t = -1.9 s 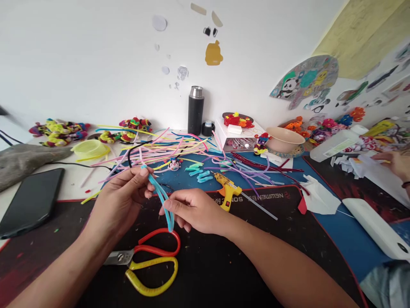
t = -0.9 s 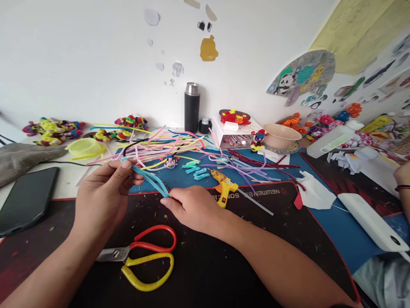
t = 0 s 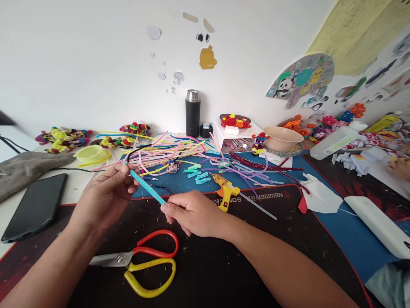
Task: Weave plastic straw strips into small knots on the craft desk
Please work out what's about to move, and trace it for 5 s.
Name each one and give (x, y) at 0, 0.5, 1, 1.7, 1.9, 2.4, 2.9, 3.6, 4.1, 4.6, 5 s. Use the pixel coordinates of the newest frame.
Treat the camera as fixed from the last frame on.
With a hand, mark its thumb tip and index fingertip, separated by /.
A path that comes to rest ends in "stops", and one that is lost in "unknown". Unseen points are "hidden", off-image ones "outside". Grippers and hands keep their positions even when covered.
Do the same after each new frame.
light blue pipe cleaner: (150, 190) (151, 191) (146, 195) (154, 187) (156, 188) (154, 189) (156, 187) (147, 181) (147, 181) (152, 174) (164, 175)
left hand: (137, 168)/(130, 172) (139, 168)/(137, 174) (132, 170)/(138, 172) (139, 167)/(132, 173) (142, 169)/(136, 174) (138, 179)/(147, 176) (145, 178)/(145, 179) (138, 169)/(134, 171) (137, 170)/(131, 171) (138, 166)/(132, 168) (150, 174)/(141, 173)
right hand: (159, 207)/(172, 224) (158, 209)/(175, 224) (149, 218)/(175, 230) (162, 198)/(164, 212) (161, 199)/(165, 209) (161, 198)/(170, 214) (165, 192)/(170, 208) (165, 191)/(170, 207) (164, 192)/(172, 206) (178, 172)/(177, 188) (168, 184)/(169, 188)

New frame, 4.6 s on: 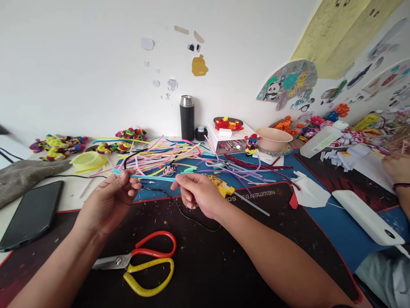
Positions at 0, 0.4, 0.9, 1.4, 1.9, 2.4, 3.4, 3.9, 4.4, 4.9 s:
light blue pipe cleaner: (149, 177) (160, 177) (168, 181) (169, 184) (167, 187) (165, 192) (167, 194) (173, 184) (176, 181) (181, 181)
left hand: (135, 170)/(130, 172) (147, 177)/(138, 176) (159, 183)/(153, 183) (162, 187)/(160, 184) (161, 190)/(158, 185) (166, 193)/(159, 200) (169, 207)/(167, 215) (179, 203)/(170, 217) (175, 197)/(171, 211) (179, 197)/(165, 217)
right hand: (174, 173)/(174, 189) (164, 185)/(166, 189) (166, 184)/(169, 188) (166, 182)/(169, 189) (164, 185)/(171, 197) (162, 189)/(172, 201) (164, 203)/(177, 211) (162, 191)/(180, 204) (164, 185)/(176, 200) (163, 185)/(173, 200)

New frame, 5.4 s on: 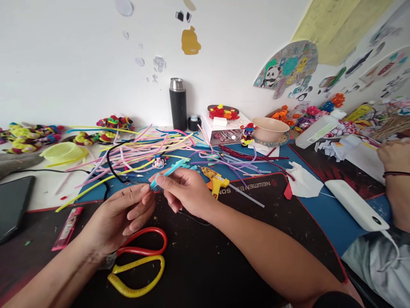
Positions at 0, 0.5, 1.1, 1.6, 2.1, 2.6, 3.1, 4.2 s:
light blue pipe cleaner: (168, 173) (168, 173) (154, 179) (154, 184) (150, 185) (143, 192) (145, 195) (149, 192)
left hand: (154, 188)/(146, 206) (158, 187)/(162, 197) (150, 180)/(145, 191) (150, 185)/(147, 185) (147, 177)/(138, 183) (144, 182)/(132, 188) (151, 191)/(142, 192) (149, 194)/(148, 195)
right hand: (151, 176)/(161, 192) (152, 174)/(166, 183) (151, 179)/(154, 181) (149, 182)/(152, 184) (146, 191)/(147, 186) (143, 202)/(140, 192) (140, 197)/(146, 199) (141, 192)/(157, 205)

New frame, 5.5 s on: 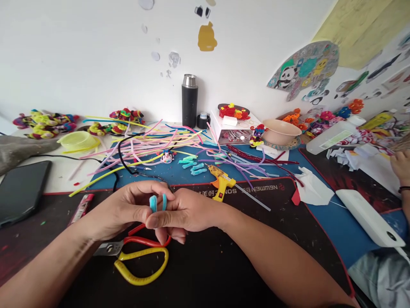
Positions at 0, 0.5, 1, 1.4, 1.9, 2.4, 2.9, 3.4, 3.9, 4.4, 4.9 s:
light blue pipe cleaner: (157, 204) (153, 183) (158, 182) (160, 182) (161, 184) stops
left hand: (155, 215)/(171, 198) (159, 186)/(152, 182) (155, 181)/(155, 178) (163, 178)/(156, 184) (166, 180)/(157, 189) (162, 180)/(152, 195) (161, 185)/(163, 191) (162, 180)/(152, 201) (161, 178)/(149, 201) (161, 187)/(162, 195) (162, 177)/(150, 203)
right hand: (135, 229)/(162, 243) (145, 193)/(156, 208) (153, 184)/(165, 201) (154, 186)/(172, 197) (158, 187)/(172, 197) (158, 189)/(167, 202) (163, 178)/(173, 198) (157, 183)/(168, 196) (160, 180)/(174, 201) (162, 172)/(179, 200) (163, 180)/(172, 198)

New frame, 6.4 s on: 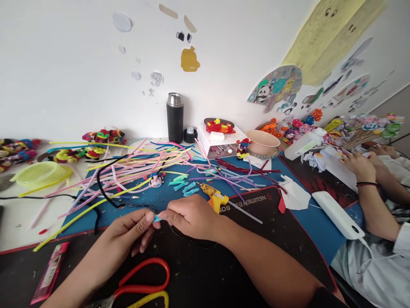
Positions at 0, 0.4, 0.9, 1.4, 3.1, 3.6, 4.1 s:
light blue pipe cleaner: (157, 218) (157, 223) (159, 222) (159, 222) hidden hidden (149, 248)
left hand: (157, 212)/(148, 239) (158, 216)/(148, 239) (161, 222)/(155, 239) (159, 222)/(155, 238) unknown
right hand: (155, 215)/(179, 222) (153, 220)/(176, 228) (159, 215)/(177, 229) (158, 214)/(173, 232) unknown

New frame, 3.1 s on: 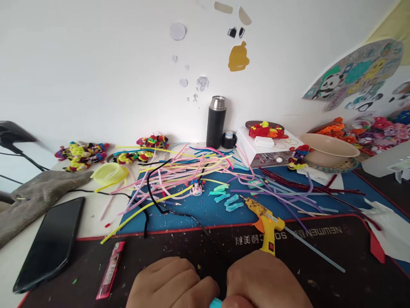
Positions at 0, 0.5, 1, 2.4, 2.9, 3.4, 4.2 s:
light blue pipe cleaner: hidden hidden (207, 284) (203, 233) (202, 232) (199, 228) (204, 234)

